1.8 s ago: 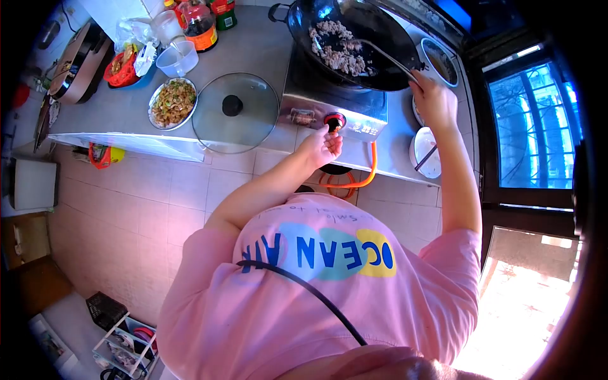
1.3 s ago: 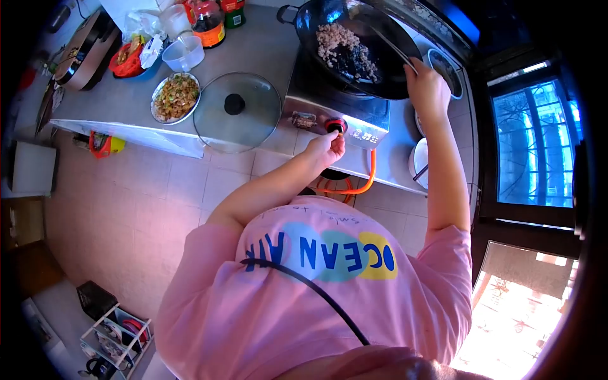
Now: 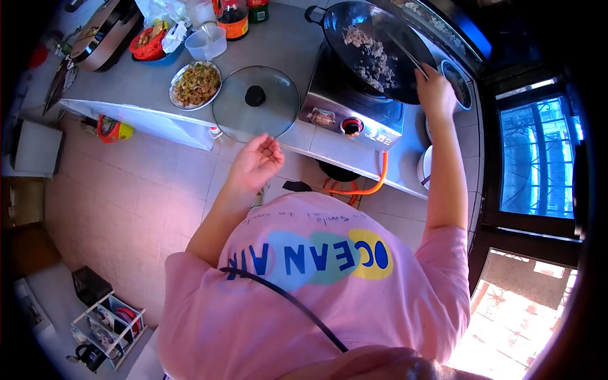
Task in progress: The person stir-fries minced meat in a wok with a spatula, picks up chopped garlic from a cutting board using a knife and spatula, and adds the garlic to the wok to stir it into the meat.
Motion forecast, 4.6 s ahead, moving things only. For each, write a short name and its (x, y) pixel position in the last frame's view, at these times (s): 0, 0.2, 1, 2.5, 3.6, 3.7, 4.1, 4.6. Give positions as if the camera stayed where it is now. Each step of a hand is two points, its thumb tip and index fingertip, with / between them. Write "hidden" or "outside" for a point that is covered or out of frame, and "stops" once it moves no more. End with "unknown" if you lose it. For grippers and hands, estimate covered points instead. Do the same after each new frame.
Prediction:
metal spatula: (401, 47) (392, 62) (409, 67) (398, 54) (390, 48) (395, 60) (402, 48) (414, 86)
left hand: (264, 133)/(268, 137) (259, 138)/(263, 143) (274, 135)/(276, 139) (272, 140)/(275, 144) (282, 139)/(284, 142) stops
right hand: (417, 69)/(422, 63) (423, 87)/(424, 78) (439, 94)/(440, 85) (433, 82)/(431, 70) (416, 71)/(416, 61) (429, 86)/(426, 75) (423, 68)/(424, 60) (449, 113)/(445, 101)

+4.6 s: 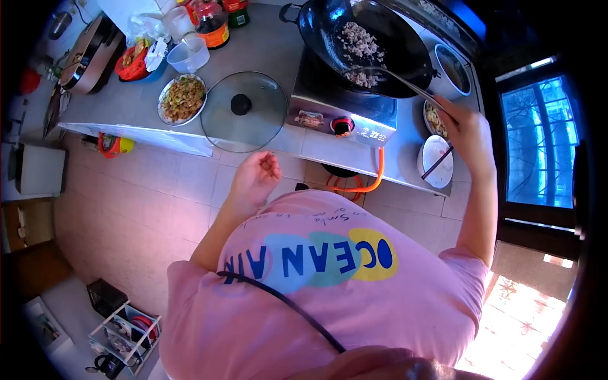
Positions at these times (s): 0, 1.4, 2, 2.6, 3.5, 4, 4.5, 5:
metal spatula: (399, 79) (401, 46) (407, 46) (385, 58) (376, 49) (385, 34) (385, 58) (382, 61)
minced meat: (360, 49) (351, 38) (354, 37) (353, 61) (343, 42) (350, 49) (349, 54) (350, 58)
left hand: (266, 148)/(268, 152) (282, 145)/(286, 148) (282, 151)/(286, 154) (280, 152)/(283, 155) (295, 152)/(297, 156) (296, 153)/(298, 156) (293, 149)/(295, 153) (290, 150)/(292, 153)
right hand: (441, 106)/(435, 93) (444, 67)/(441, 59) (432, 48)/(436, 58) (421, 83)/(419, 71) (404, 68)/(405, 59) (406, 58)/(407, 48) (422, 87)/(420, 76) (420, 87)/(418, 74)

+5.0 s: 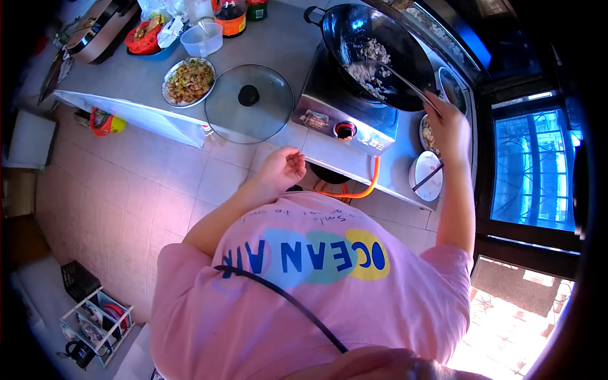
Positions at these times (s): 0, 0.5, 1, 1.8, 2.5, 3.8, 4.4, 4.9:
metal spatula: (397, 74) (422, 101) (404, 87) (438, 93) (402, 48) (392, 57) (391, 48) (393, 57)
minced meat: (369, 66) (369, 59) (368, 52) (373, 50) (357, 49) (364, 52) (367, 61) (367, 65)
left hand: (295, 146)/(296, 150) (303, 147)/(304, 150) (313, 143)/(313, 147) (342, 131)/(345, 138) (346, 133)/(345, 137) (282, 133)/(283, 136) (266, 136)/(267, 138) (267, 139)/(270, 142)
right hand: (429, 103)/(428, 91) (463, 131)/(461, 120) (433, 107)/(433, 97) (464, 107)/(461, 98) (425, 67)/(424, 62) (413, 81)/(414, 73) (410, 70)/(411, 62) (417, 76)/(418, 65)

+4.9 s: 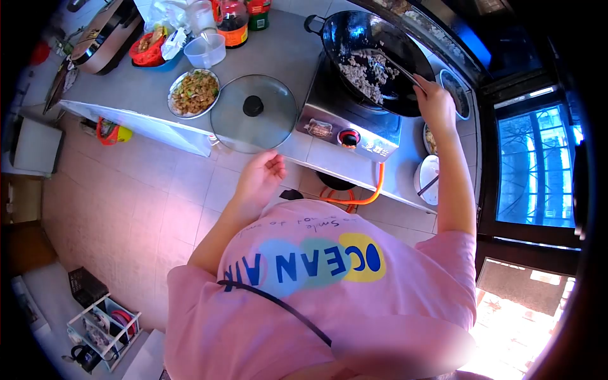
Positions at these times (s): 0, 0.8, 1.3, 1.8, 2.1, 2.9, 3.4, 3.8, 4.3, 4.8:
metal spatula: (392, 63) (405, 85) (398, 74) (414, 83) (410, 72) (401, 58) (398, 76) (412, 98) (406, 84) (417, 70)
minced meat: (368, 72) (368, 78) (363, 65) (361, 58) (362, 53) (356, 50) (365, 74) stops
left hand: (272, 150)/(274, 152) (278, 149)/(280, 151) (271, 149)/(274, 151) (270, 148)/(272, 150) (280, 148)/(282, 151) (275, 156)/(278, 158) (284, 152)/(285, 155) (301, 152)/(300, 155) (333, 146)/(332, 151) (340, 138)/(344, 146)
right hand: (417, 81)/(417, 70) (435, 111)/(435, 101) (431, 99)/(432, 91) (448, 105)/(447, 95) (443, 98)/(442, 88) (429, 70)/(430, 80) (428, 103)/(426, 90) (444, 133)/(442, 120) (436, 114)/(434, 104) (442, 98)/(443, 91)

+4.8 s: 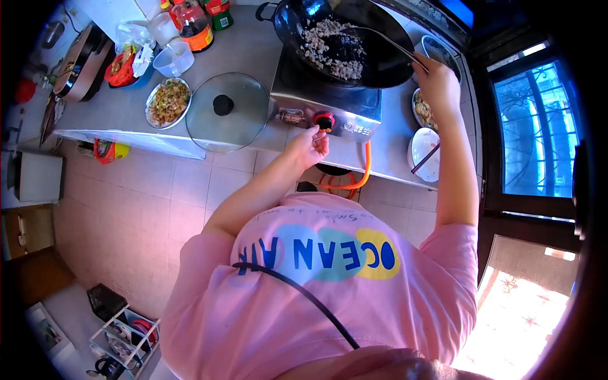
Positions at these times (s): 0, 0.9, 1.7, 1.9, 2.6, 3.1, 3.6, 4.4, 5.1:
metal spatula: (382, 35) (373, 19) (415, 49) (441, 49) (446, 67) (452, 73) (462, 97) (373, 37) (369, 32)
left hand: (315, 122)/(321, 131) (317, 122)/(324, 128) (315, 121)/(324, 129) (315, 121)/(324, 130) (280, 145)/(291, 151) (291, 140)/(300, 145) (291, 135)/(297, 141) (224, 150)/(229, 153) (214, 151)/(218, 153)
right hand: (416, 61)/(416, 54) (402, 42)/(403, 34) (448, 73)/(442, 75) (468, 83)/(457, 82) (454, 76)/(455, 82) (462, 84)/(460, 86) (474, 109)/(469, 112) (403, 53)/(403, 58) (406, 62)/(410, 57)

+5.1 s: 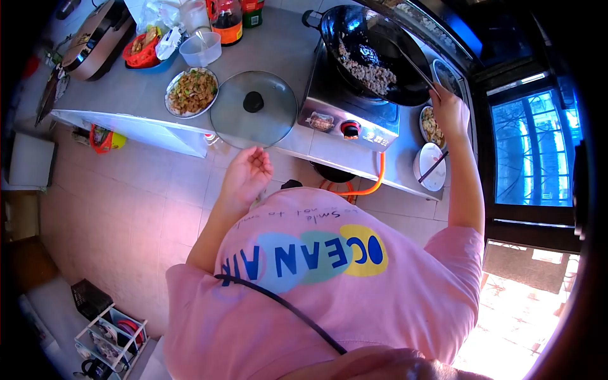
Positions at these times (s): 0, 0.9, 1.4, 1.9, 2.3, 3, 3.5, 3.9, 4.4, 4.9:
metal spatula: (407, 57) (414, 61) (417, 64) (428, 75) (272, 39) (42, 171) (34, 113) (37, 92) stops
cleaver with black handle: hidden hidden hidden hidden hidden (38, 104) (38, 104) (38, 104) (35, 97) (43, 83)
left hand: (254, 145)/(258, 148) (254, 150)/(257, 154) (244, 152)/(247, 156) (210, 169)/(214, 172) (171, 226)/(173, 230) (62, 250)/(64, 246) (35, 169)/(35, 168) (39, 119)/(36, 114) (32, 113)/(33, 110) (40, 96)/(40, 96)
right hand: (434, 87)/(436, 83) (439, 86)/(441, 81) (441, 90)/(445, 88) (447, 95)/(435, 91) (315, 100)/(297, 97) (52, 174)/(55, 180) (38, 117)/(40, 121) (38, 101)/(40, 103) (33, 103)/(34, 106) (34, 97)/(35, 101)

